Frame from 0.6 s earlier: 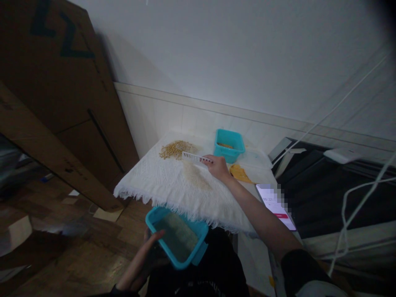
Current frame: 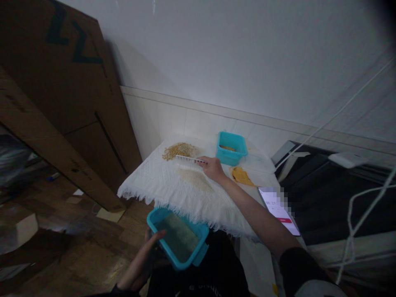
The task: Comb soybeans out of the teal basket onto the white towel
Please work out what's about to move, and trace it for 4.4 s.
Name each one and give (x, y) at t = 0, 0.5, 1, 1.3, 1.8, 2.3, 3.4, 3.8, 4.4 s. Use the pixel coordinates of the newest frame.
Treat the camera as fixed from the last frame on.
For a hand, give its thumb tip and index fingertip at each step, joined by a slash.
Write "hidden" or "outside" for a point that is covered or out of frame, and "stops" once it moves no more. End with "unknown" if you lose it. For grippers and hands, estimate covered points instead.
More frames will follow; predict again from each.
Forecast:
teal plastic basket with rice: (178, 237) (178, 237) (174, 235) (179, 236) (182, 237) (183, 238) (181, 237) (184, 237) (189, 237)
white slotted plastic scraper: (192, 163) (190, 166) (191, 166) (207, 169) (208, 169) (203, 175) (190, 174) (184, 169) (232, 188)
right hand: (199, 162)/(193, 161) (195, 166)/(190, 165) (199, 166)/(194, 165) (216, 173)/(210, 171) (213, 173)/(208, 169) (206, 172)/(208, 171) (196, 174)/(189, 172) (193, 170)/(187, 168) (236, 192)/(235, 194)

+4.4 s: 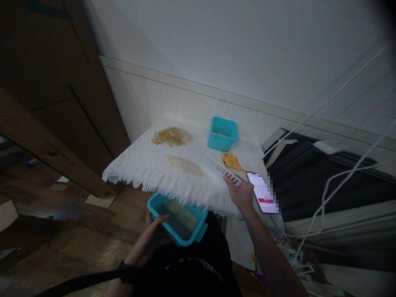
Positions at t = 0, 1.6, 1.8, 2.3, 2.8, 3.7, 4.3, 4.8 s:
white slotted plastic scraper: (221, 172) (210, 188) (218, 180) (214, 175) (208, 179) (201, 173) (196, 180) (209, 164)
right hand: (225, 175)/(223, 178) (215, 188)/(223, 181) (224, 180)/(233, 174) (219, 173)/(229, 168) (214, 178)/(223, 171) (208, 171)/(217, 165) (201, 179)/(210, 171) (215, 163)/(224, 156)

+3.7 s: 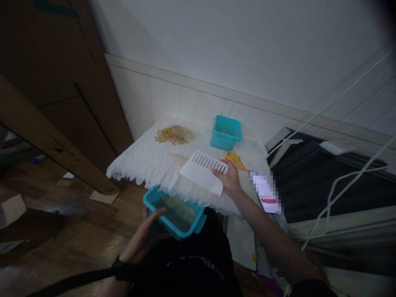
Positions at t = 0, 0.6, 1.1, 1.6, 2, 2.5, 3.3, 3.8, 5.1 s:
teal plastic basket with rice: (175, 212) (176, 212) (175, 211) (175, 212) (175, 212) (175, 212) (175, 212) (175, 212) (168, 210)
white slotted plastic scraper: (204, 172) (199, 178) (212, 163) (202, 162) (200, 161) (195, 160) (213, 172) (211, 181) (199, 174)
right hand: (211, 170)/(220, 164) (204, 177)/(212, 170) (218, 162)/(227, 155) (208, 161)/(216, 155) (206, 161)/(215, 154) (201, 159)/(209, 152) (218, 169)/(227, 164) (217, 180)/(225, 174) (204, 172)/(213, 166)

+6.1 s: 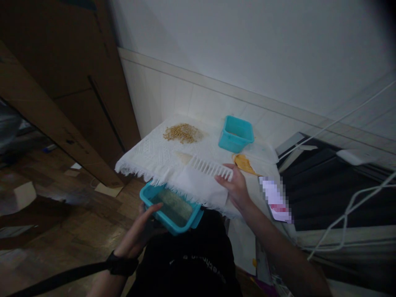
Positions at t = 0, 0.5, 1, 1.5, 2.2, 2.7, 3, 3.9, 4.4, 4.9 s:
teal plastic basket with rice: (171, 206) (178, 211) (178, 210) (176, 208) (176, 208) (178, 209) (179, 211) (177, 208) (173, 206) (170, 205)
white slotted plastic scraper: (207, 178) (230, 171) (215, 164) (196, 154) (194, 160) (199, 171) (221, 177) (210, 188) (206, 183) (195, 191)
left hand: (164, 203)/(158, 198) (170, 207)/(165, 200) (170, 208)/(163, 202) (167, 205)/(162, 198) (168, 204)/(162, 196) (169, 205)/(164, 197) (171, 206)/(166, 201) (168, 204)/(163, 199) (165, 203)/(159, 198) (163, 202)/(157, 197)
right hand: (215, 176)/(224, 168) (237, 169)/(247, 165) (221, 163)/(230, 158) (203, 153)/(210, 148) (200, 163)/(204, 158) (208, 176)/(207, 173) (228, 181)/(230, 177) (223, 194)/(217, 189) (218, 187)/(214, 181) (211, 196)/(205, 195)

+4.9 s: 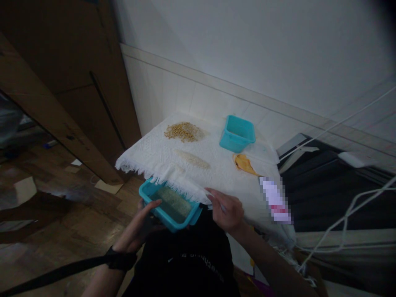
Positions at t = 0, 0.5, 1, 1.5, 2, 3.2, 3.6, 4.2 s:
teal plastic basket with rice: (170, 203) (168, 201) (164, 200) (162, 200) (170, 205) (165, 203) (169, 204) (174, 207)
white slotted plastic scraper: (195, 189) (182, 194) (180, 170) (195, 189) (230, 173) (189, 150) (192, 164) (209, 173)
left hand: (163, 199)/(157, 195) (160, 198)/(153, 194) (157, 197)/(151, 191) (155, 197)/(149, 193) (162, 201)/(157, 196) (156, 197)/(151, 194) (161, 199)/(155, 194) (165, 201)/(160, 196)
right hand: (211, 195)/(206, 193) (204, 199)/(196, 197) (191, 175)/(184, 173) (207, 192)/(205, 190) (239, 176)/(245, 173) (195, 154)/(197, 148) (198, 167)/(198, 162) (218, 178)/(218, 175)

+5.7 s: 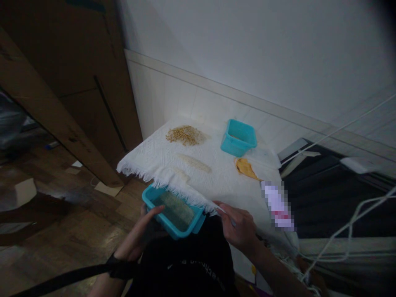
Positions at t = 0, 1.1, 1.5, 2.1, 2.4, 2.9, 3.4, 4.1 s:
teal plastic basket with rice: (173, 210) (169, 207) (165, 204) (160, 203) (158, 202) (158, 202) (158, 201) (154, 201)
white slotted plastic scraper: (207, 202) (202, 186) (192, 194) (183, 195) (187, 166) (178, 165) (174, 175) (156, 179)
left hand: (165, 206)/(160, 201) (160, 202)/(155, 199) (156, 202)/(150, 198) (152, 200)/(146, 197) (151, 200)/(145, 196) (151, 199)/(144, 196) (150, 199)/(144, 195) (147, 199)/(140, 194)
right hand: (221, 208)/(211, 206) (213, 191)/(208, 187) (207, 196)/(202, 193) (202, 199)/(196, 195) (196, 171)/(192, 165) (189, 172)/(184, 168) (187, 182)/(178, 180) (174, 189)/(163, 188)

